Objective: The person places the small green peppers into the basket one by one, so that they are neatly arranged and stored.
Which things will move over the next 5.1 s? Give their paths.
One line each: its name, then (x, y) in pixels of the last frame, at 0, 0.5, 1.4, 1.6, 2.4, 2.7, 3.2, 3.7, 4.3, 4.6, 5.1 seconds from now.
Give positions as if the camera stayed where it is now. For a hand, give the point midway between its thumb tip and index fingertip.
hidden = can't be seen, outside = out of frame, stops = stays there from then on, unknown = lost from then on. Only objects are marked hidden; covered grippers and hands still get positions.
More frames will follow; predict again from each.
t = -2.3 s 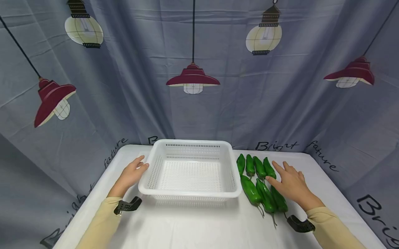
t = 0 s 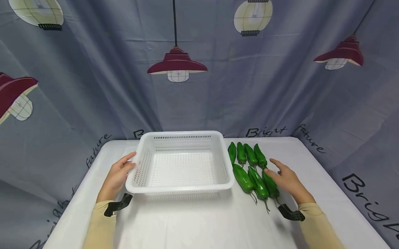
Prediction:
small green pepper: (271, 185) (271, 185) (269, 184) (269, 184) (270, 185) (272, 185) (271, 177) (259, 162) (228, 148) (210, 147) (185, 148)
right hand: (273, 165) (274, 170) (272, 178) (271, 180) (272, 179) (274, 179) (275, 171) (261, 156) (231, 144) (212, 143) (186, 143)

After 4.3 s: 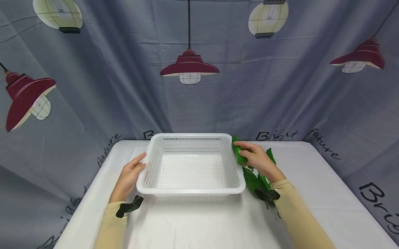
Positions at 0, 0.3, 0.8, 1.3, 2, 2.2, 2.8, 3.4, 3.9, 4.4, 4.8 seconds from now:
small green pepper: (239, 151) (220, 150) (195, 150) (175, 154) (171, 161) (171, 162) (164, 167) (169, 168) stops
right hand: (241, 147) (222, 146) (196, 145) (174, 151) (169, 158) (170, 159) (171, 161) (171, 161) (188, 153) (254, 146) (282, 174)

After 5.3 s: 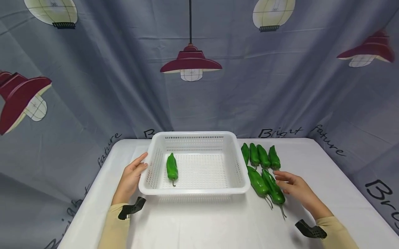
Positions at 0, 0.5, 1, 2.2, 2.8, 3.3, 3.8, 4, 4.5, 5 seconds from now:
small green pepper: (274, 187) (273, 187) (272, 187) (271, 188) (272, 178) (253, 155) (218, 145) (209, 143) (194, 149) (187, 155)
right hand: (279, 177) (277, 181) (276, 182) (274, 183) (275, 173) (255, 149) (221, 139) (212, 137) (195, 144) (187, 152)

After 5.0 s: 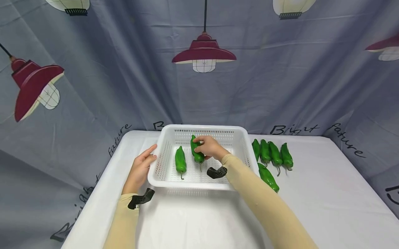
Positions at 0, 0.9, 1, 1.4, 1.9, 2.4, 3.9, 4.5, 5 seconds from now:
small green pepper: (197, 149) (196, 159) stops
right hand: (197, 146) (196, 155) (197, 155) (198, 154) (202, 147) (254, 120) (288, 150) stops

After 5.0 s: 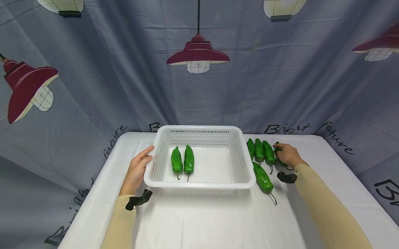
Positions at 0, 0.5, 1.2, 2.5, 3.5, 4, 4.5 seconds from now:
small green pepper: (280, 154) (283, 157) (284, 152) (224, 137) (207, 148) (206, 154) (202, 157)
right hand: (282, 149) (285, 150) (285, 146) (223, 132) (207, 143) (204, 150) (206, 152)

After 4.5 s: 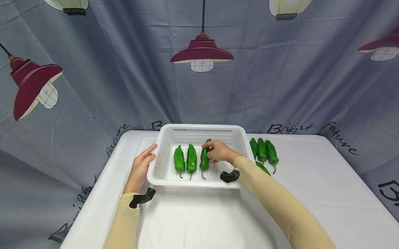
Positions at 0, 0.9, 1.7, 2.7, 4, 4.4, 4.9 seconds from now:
small green pepper: (264, 169) (264, 169) (264, 169) (264, 169) (264, 184) (265, 186) (266, 188)
right hand: (209, 151) (206, 152) (252, 131) (278, 163) (263, 174) (264, 175) (265, 177)

